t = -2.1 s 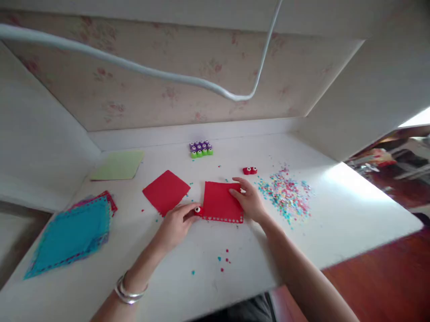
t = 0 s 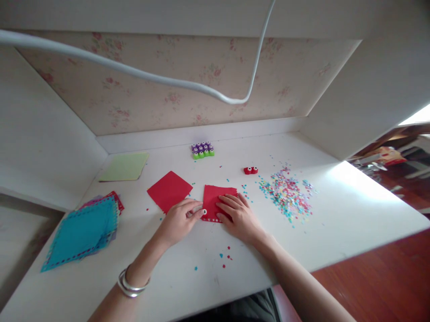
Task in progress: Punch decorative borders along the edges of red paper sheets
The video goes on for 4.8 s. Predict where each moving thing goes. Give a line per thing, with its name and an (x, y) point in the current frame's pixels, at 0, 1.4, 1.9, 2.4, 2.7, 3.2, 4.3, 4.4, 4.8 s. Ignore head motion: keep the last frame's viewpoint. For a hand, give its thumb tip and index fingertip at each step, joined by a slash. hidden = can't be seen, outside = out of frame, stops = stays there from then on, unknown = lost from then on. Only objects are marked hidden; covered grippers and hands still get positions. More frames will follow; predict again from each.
red craft punch: (204, 212) (206, 214) (204, 212) (205, 209) (198, 209) (215, 217) (260, 169) stops
left hand: (203, 211)/(204, 205) (208, 211)/(207, 209) (203, 216)/(208, 207) (203, 214)/(208, 204) (196, 212)/(199, 204) (210, 221)/(211, 208) (201, 215)/(206, 210) (202, 214)/(206, 210) (205, 215)/(206, 213)
right hand: (220, 214)/(215, 205) (220, 214)/(215, 206) (221, 213)/(216, 205) (224, 211)/(217, 204) (224, 212)/(217, 205) (215, 225)/(210, 210) (216, 223)/(214, 203) (210, 223)/(208, 207) (215, 215)/(209, 213)

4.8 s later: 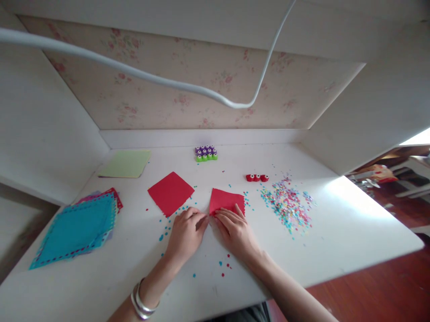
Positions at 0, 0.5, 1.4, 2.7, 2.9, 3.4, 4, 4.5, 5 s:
green craft punch: (216, 157) (216, 157) (216, 157) (216, 157) (216, 157) (216, 157) (216, 157) (216, 157) (209, 212)
left hand: (207, 220)/(208, 218) (207, 219)/(209, 219) (206, 223)/(209, 226) (211, 234)/(216, 233) (212, 234)/(216, 232) (211, 231)/(214, 231) (217, 237)/(221, 226) (215, 238)/(219, 226) (203, 221)/(206, 210)
right hand: (218, 221)/(211, 219) (218, 224)/(209, 222) (216, 223)/(208, 218) (217, 233)/(214, 240) (218, 233)/(214, 238) (276, 200)/(273, 200) (231, 181)/(227, 178) (216, 157)/(214, 155) (216, 212)/(204, 208)

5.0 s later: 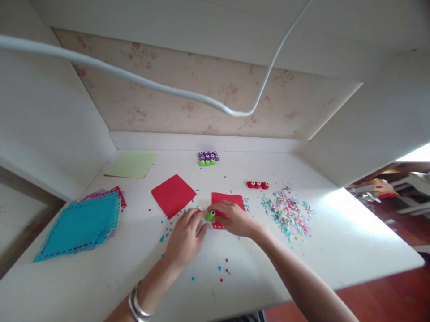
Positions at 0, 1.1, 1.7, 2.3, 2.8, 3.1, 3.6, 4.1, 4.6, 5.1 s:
red paper sheet with punched border: (228, 206) (229, 207) (232, 212) (227, 216) stops
left hand: (206, 224)/(209, 214) (204, 218)/(205, 209) (205, 218)/(207, 210) (206, 222)/(210, 211) (207, 222)/(213, 214) (207, 223)/(212, 214) (216, 213)/(214, 220) (215, 215)/(209, 220) (211, 208)/(206, 214) (199, 220)/(204, 209)
right hand: (218, 216)/(207, 211) (242, 199)/(238, 196) (240, 203)/(237, 200) (237, 206)/(234, 196) unknown

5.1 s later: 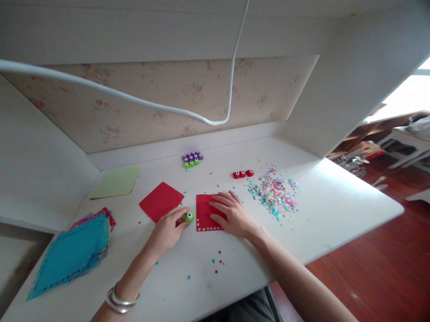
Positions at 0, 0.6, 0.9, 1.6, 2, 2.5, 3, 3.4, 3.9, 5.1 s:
red paper sheet with punched border: (211, 212) (212, 211) (212, 211) (212, 211) (212, 211) (212, 211) (212, 211) (216, 210) (218, 203) (219, 210)
green craft punch: (188, 217) (224, 190) (253, 165) (249, 167) stops
green craft punch: (197, 163) (197, 163) (197, 163) (197, 163) (197, 163) (196, 163) (193, 211) (196, 218) (194, 214) (198, 218)
left hand: (187, 221)/(190, 209) (198, 224)/(202, 216) (200, 227)/(205, 224) (199, 227)/(204, 225) (202, 229)/(207, 224) (192, 222)/(197, 221) (190, 218)/(187, 205) (193, 220)/(194, 211) (190, 217)/(191, 209) (196, 221)/(197, 212)
right hand: (212, 216)/(208, 206) (228, 190)/(226, 187) (253, 163)/(255, 162) (251, 174)/(249, 172) (238, 168)/(234, 165) (195, 164)/(192, 163) (193, 213)/(184, 206) (216, 197)/(218, 187) (223, 189)/(223, 189) (219, 202)/(216, 189)

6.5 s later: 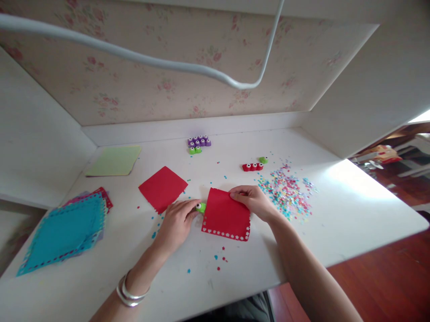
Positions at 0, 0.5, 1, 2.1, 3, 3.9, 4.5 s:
red paper sheet with punched border: (226, 214) (225, 212) (221, 210) (222, 210) (223, 212) (220, 208) (220, 208)
green craft punch: (201, 207) (204, 212) (204, 211) (206, 214) (191, 206) (258, 157) (256, 160)
left hand: (196, 210)/(201, 201) (203, 216)/(206, 205) (202, 215)/(205, 206) (210, 205)/(207, 213) (195, 206)/(195, 202) (200, 215)/(204, 207) (199, 215)/(205, 209)
right hand: (232, 194)/(229, 196) (233, 190)/(230, 187) (222, 213)/(217, 201) (223, 213)/(219, 202) (223, 214)/(219, 202) (260, 156)/(260, 155) (261, 152)/(260, 155)

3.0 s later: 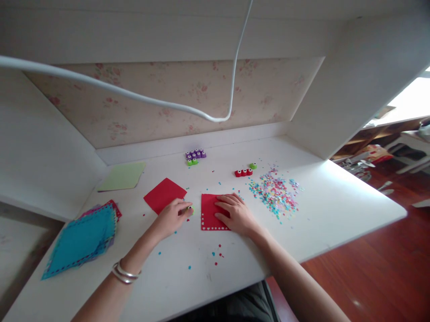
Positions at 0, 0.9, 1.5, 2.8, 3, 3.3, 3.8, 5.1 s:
red paper sheet with punched border: (217, 212) (215, 209) (215, 209) (215, 209) (215, 209) (217, 206) (219, 203) (220, 208)
green craft punch: (190, 210) (245, 164) stops
green craft punch: (195, 162) (195, 162) (195, 162) (192, 183) (191, 204) (195, 206) stops
left hand: (192, 208)/(193, 206) (197, 215)/(201, 208) (197, 216)/(202, 211) (191, 209)/(195, 204) (191, 210)/(189, 197) (193, 210)/(195, 201) (192, 210)/(195, 199) (193, 210)/(196, 203)
right hand: (217, 214)/(214, 204) (246, 162)/(247, 161) (248, 159)/(249, 161) (194, 183)/(189, 176) (196, 207)/(185, 199) (215, 194)/(216, 181) (227, 190)/(227, 191) (224, 194)/(223, 195)

